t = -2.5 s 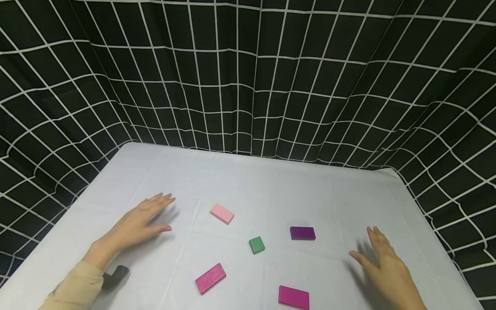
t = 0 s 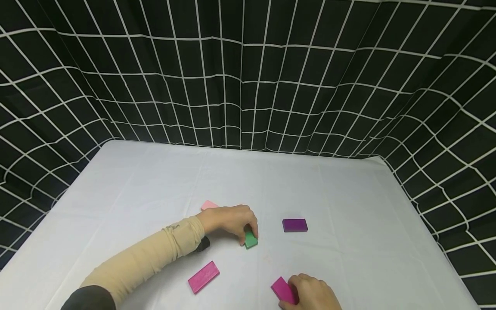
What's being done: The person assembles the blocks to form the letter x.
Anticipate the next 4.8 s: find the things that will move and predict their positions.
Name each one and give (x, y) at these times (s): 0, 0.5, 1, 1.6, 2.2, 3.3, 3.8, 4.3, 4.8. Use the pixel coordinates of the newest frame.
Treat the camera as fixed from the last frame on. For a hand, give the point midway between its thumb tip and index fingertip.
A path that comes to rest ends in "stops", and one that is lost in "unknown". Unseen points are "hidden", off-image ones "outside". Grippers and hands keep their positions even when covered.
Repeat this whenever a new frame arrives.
magenta rectangular block: (284, 292) (282, 288) (276, 283) (271, 279) (269, 276) (263, 267) (261, 263) (260, 261) (258, 258)
right hand: (291, 300) (288, 295) (282, 291) (278, 287) (277, 283) (271, 274) (268, 270) (268, 267) (265, 265)

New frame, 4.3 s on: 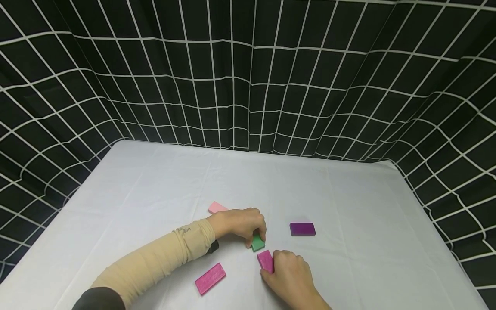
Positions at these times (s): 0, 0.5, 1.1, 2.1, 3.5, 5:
left hand: (261, 245) (261, 245) (261, 245) (261, 243) (242, 241) (218, 282)
right hand: (275, 271) (272, 270) (271, 267) (271, 267) (285, 245) (263, 249)

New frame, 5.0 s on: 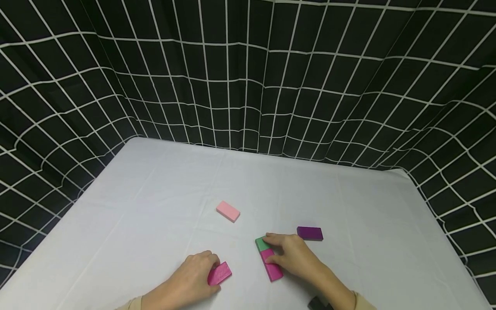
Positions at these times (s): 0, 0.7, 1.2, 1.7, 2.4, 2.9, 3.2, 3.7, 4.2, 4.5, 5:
magenta rectangular block: (217, 276) (207, 264) (207, 260) (215, 257) (225, 252) (231, 252) (234, 252) (238, 252) (241, 250) stops
left hand: (224, 281) (212, 267) (213, 262) (220, 258) (232, 254) (237, 253) (239, 253) (244, 253) (246, 252) stops

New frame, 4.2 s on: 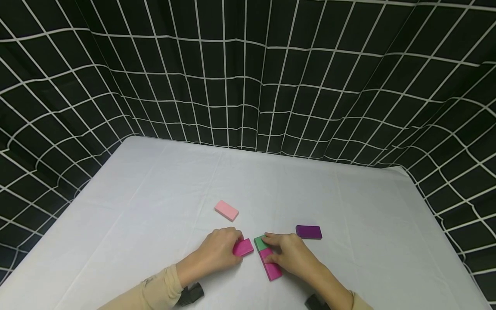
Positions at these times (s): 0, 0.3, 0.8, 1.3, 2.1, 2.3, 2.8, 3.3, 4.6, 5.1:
left hand: (245, 252) (245, 251) (247, 252) (249, 252) (250, 252) (250, 252) (255, 247) (258, 246) stops
right hand: (268, 251) (268, 251) (268, 251) (268, 251) (268, 250) (267, 251) (267, 251) (279, 241) (313, 236) (314, 235)

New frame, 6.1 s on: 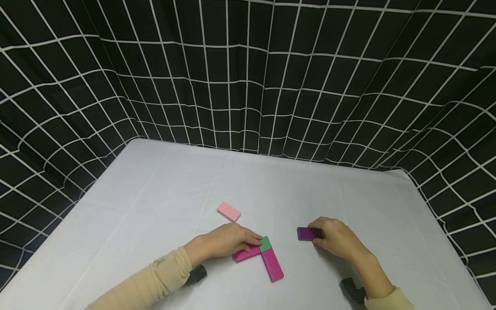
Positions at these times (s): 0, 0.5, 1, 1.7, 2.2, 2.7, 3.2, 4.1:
dark purple rectangular block: (310, 233) (309, 233) (308, 234) (303, 235) (298, 236) (294, 238) (288, 238) (285, 239)
right hand: (317, 236) (317, 236) (316, 236) (310, 236) (307, 237) (302, 238) (297, 239) (294, 239)

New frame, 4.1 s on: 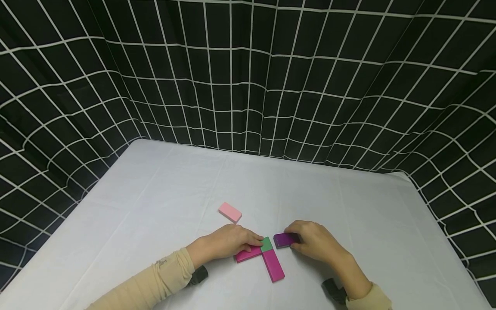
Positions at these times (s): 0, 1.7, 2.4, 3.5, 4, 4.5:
right hand: (294, 240) (289, 240) (288, 240) (274, 251) stops

